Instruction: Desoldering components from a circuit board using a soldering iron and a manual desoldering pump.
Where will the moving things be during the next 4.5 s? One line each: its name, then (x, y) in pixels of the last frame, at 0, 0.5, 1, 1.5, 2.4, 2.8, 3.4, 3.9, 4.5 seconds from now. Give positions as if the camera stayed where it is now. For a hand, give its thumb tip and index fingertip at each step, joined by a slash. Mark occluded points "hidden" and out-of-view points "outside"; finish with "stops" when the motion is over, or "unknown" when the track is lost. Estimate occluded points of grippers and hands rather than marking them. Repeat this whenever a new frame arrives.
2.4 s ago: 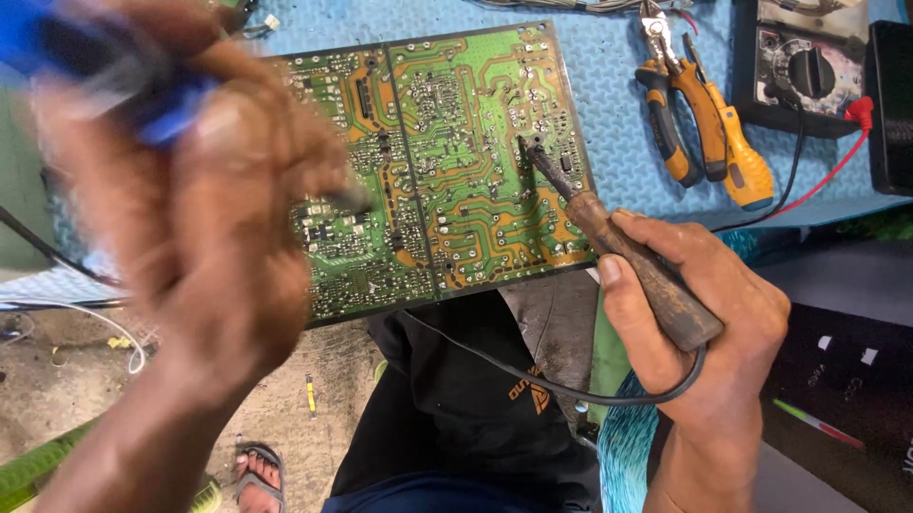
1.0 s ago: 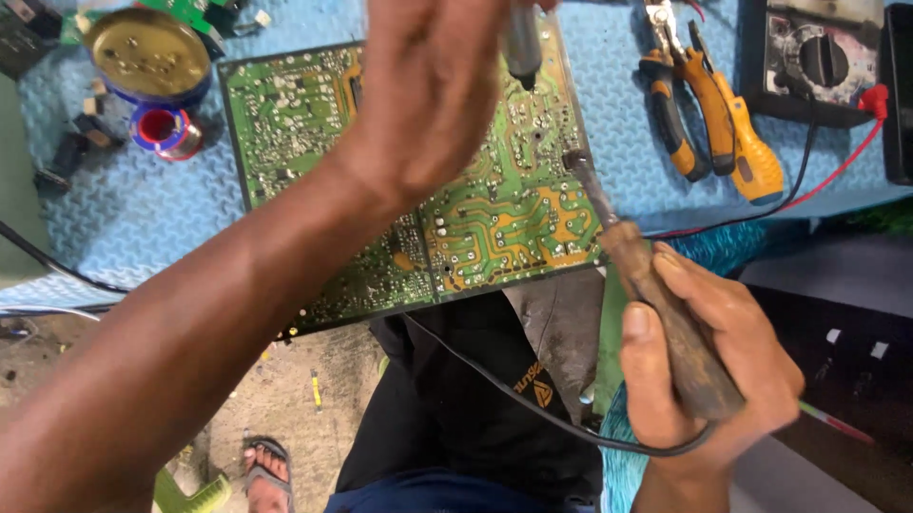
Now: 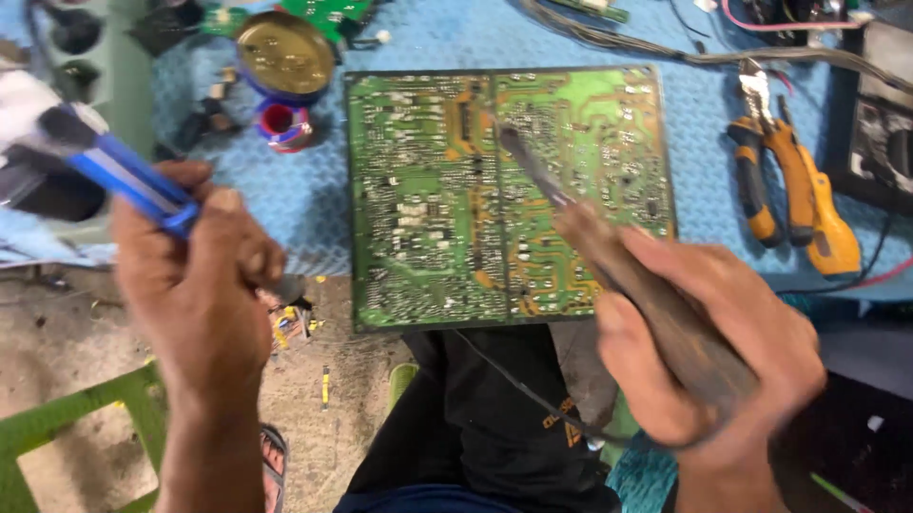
soldering iron with wooden handle: (621, 266) (363, 98) (364, 113) (717, 286) (717, 310) (716, 314) (716, 312) (727, 308) (720, 316)
blue and silver desoldering pump: (174, 214) (217, 194) (246, 181) (254, 195) (265, 202) (281, 208) (286, 210) stops
left hand: (231, 202)/(207, 185) (260, 176)/(244, 158) (283, 163)/(271, 154) (294, 174)/(283, 170) (312, 179)/(300, 175) (359, 205)/(323, 175) (363, 211)/(328, 179) (367, 215)/(339, 187) (364, 217)/(338, 190)
right hand: (612, 311)/(649, 245) (348, 142)/(337, 69) (334, 128)/(333, 91) (690, 303)/(724, 259) (726, 325)/(730, 289) (729, 333)/(731, 297) (724, 331)/(730, 295) (736, 324)/(736, 290) (718, 331)/(731, 301)

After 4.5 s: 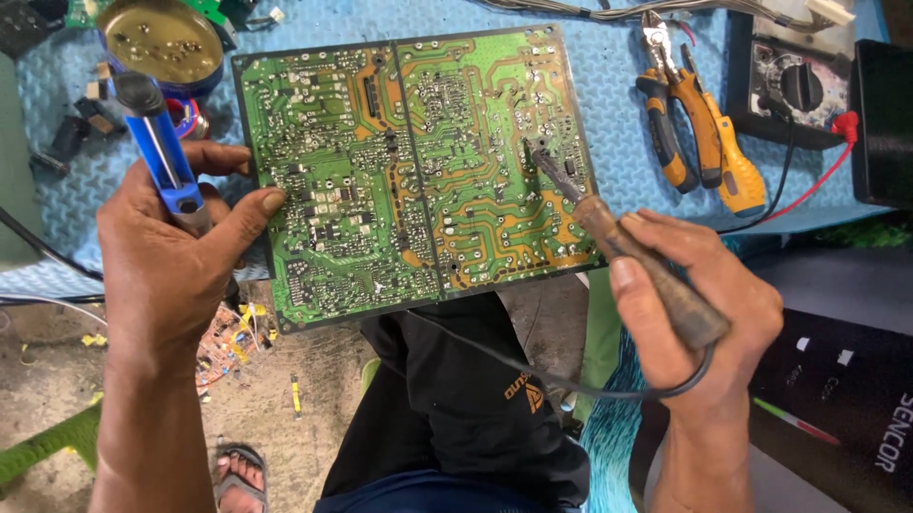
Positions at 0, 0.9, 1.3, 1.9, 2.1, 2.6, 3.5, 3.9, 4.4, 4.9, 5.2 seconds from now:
soldering iron with wooden handle: (628, 248) (633, 248) (631, 254) (638, 255) (636, 257) (634, 252) (634, 268) (620, 263) (614, 258) (624, 259) (623, 252)
blue and silver desoldering pump: (184, 202) (71, 242) (139, 273) (374, 17) outside outside outside (196, 67) (118, 158) (16, 279) outside
left hand: (272, 198)/(237, 171) (26, 231)/(76, 192) (43, 300)/(180, 305) (444, 46)/outside (562, 13)/outside (626, 15)/outside outside (192, 89)/(186, 53) (72, 150)/(151, 163) outside/(67, 298) outside
right hand: (627, 262)/(636, 232) (625, 263)/(638, 231) (620, 268)/(636, 236) (628, 272)/(638, 240) (625, 273)/(640, 240) (624, 270)/(635, 237) (624, 285)/(643, 250) (614, 283)/(633, 252) (609, 275)/(626, 244) (617, 271)/(633, 242) (621, 265)/(632, 231)

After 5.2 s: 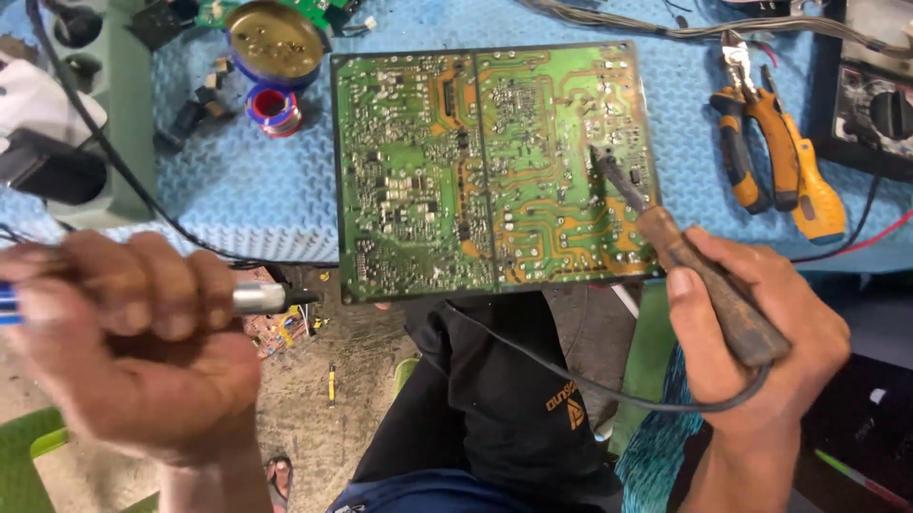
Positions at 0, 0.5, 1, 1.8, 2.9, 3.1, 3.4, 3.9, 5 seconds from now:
soldering iron with wooden handle: (689, 261) (692, 273) (670, 279) (739, 146) (705, 204) (702, 173) (702, 151) hidden hidden
blue and silver desoldering pump: (93, 299) (238, 240) (240, 223) (258, 162) (258, 149) (259, 149) (268, 141) (261, 136) (253, 136)
left hand: (70, 290)/(112, 315) (268, 204)/(258, 201) (261, 190)/(252, 196) (271, 155)/(252, 174) (280, 138)/(249, 152) (278, 142)/(250, 156) (284, 137)/(257, 145) (280, 124)/(253, 140) (276, 120)/(244, 152)
right hand: (686, 272)/(700, 241) (681, 294)/(698, 252) (652, 305)/(679, 255) (721, 190)/(757, 130) (648, 198)/(722, 164) (654, 192)/(707, 134) (652, 179)/(716, 132) unknown

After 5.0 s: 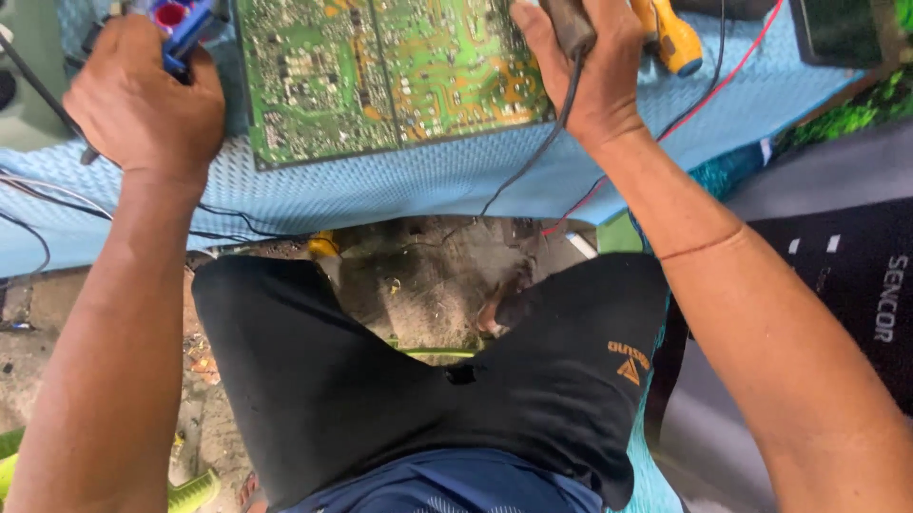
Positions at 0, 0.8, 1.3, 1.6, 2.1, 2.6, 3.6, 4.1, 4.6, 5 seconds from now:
soldering iron with wooden handle: hidden outside (537, 189) (543, 99) outside (598, 109) outside (562, 44) (558, 88) (544, 85)
blue and silver desoldering pump: (171, 60) hidden hidden hidden (439, 260) (324, 236) (116, 29) (127, 31) (141, 33) (154, 35)
left hand: (193, 47)/(163, 72) (460, 349)/(439, 350) (460, 329)/(446, 331) (450, 320)/(442, 322) (445, 270)/(431, 274) (326, 235)/(356, 241) outside unknown

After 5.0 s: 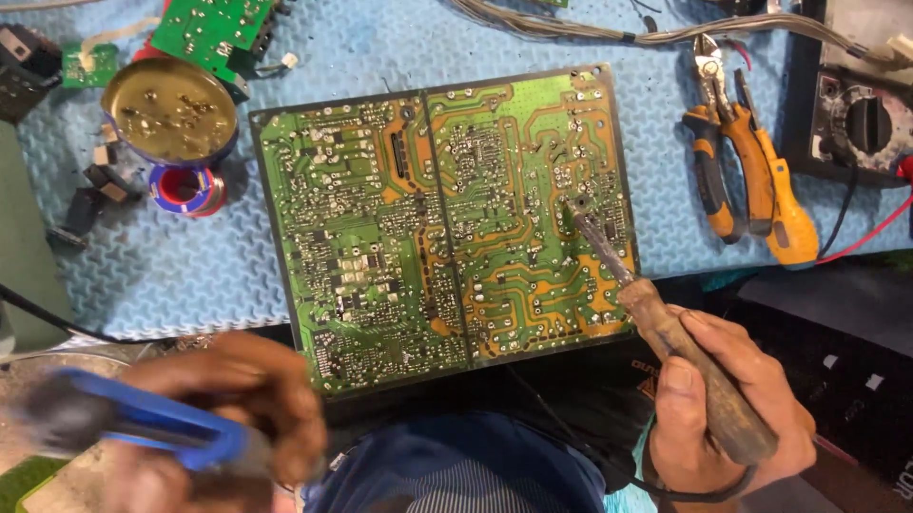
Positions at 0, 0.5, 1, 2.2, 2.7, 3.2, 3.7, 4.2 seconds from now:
soldering iron with wooden handle: (668, 331) (666, 333) (666, 330) (656, 342) (645, 342) stops
blue and silver desoldering pump: (211, 442) (206, 338) (209, 313) (184, 361) (157, 314) (510, 142) (585, 103) (606, 117)
left hand: (179, 420)/(295, 380) (191, 345)/(223, 279) (203, 308)/(240, 270) (119, 418)/(222, 377) (154, 317)/(193, 316) (566, 163)/(541, 74) (638, 118)/(621, 5) (653, 129)/(655, 38)
right hand: (677, 361)/(696, 325) (680, 365)/(694, 327) (680, 369)/(696, 327) (656, 370)/(676, 339) (634, 369)/(662, 345) (642, 368)/(660, 339) (635, 369)/(655, 341) (633, 368)/(655, 341)

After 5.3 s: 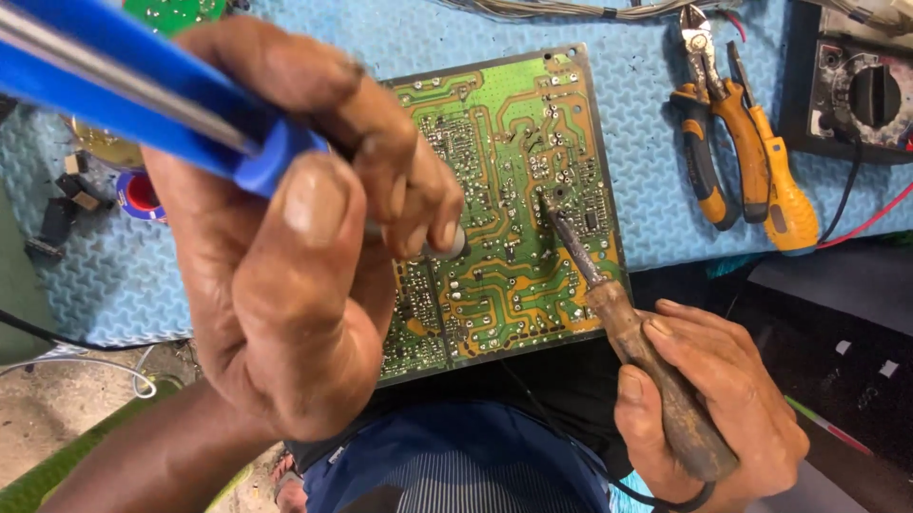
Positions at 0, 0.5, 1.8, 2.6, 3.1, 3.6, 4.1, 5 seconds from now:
soldering iron with wooden handle: (635, 339) (666, 323) (671, 336) (661, 340) (644, 350) (649, 345) (641, 347) (650, 369)
blue and silver desoldering pump: (282, 164) (311, 221) (88, 321) (131, 300) (131, 301) (72, 297) (95, 285) (111, 284)
left hand: (275, 275)/(265, 246) (117, 337)/(144, 353) (136, 285)/(116, 289) (173, 271)/(155, 265) (177, 269)/(152, 263) (119, 259)/(94, 260) (142, 249)/(123, 249) (148, 248)/(143, 252)
right hand: (632, 372)/(657, 340) (659, 348)/(688, 317) (688, 357)/(700, 323) (668, 367)/(681, 329) (635, 382)/(664, 357) (634, 379)/(666, 354) (634, 376)/(658, 346) (637, 395)/(662, 364)

